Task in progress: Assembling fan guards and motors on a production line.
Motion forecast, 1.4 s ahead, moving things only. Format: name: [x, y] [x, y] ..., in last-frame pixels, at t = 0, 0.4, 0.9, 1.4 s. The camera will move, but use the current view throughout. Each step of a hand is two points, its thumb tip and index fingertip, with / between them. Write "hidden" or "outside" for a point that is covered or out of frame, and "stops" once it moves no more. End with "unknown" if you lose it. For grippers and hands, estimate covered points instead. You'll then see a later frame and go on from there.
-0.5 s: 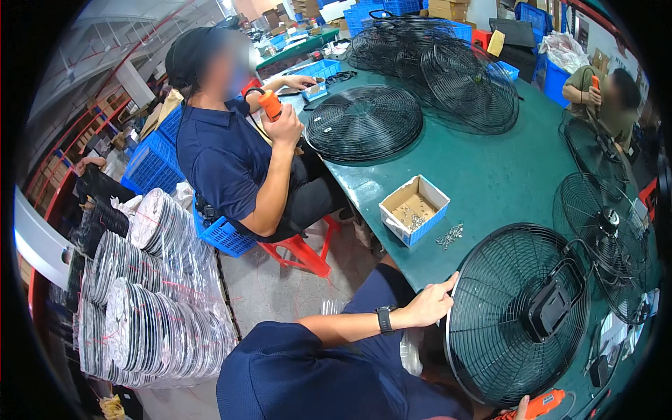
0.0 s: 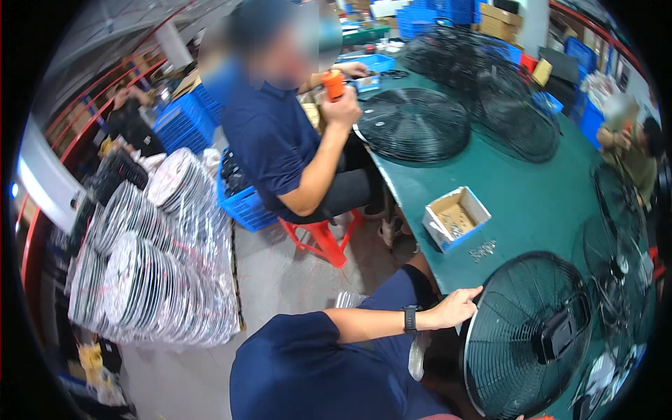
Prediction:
left hand: [469, 309]/[482, 283] [447, 346]/[448, 348] [448, 379]/[449, 388] [458, 379]/[457, 390]

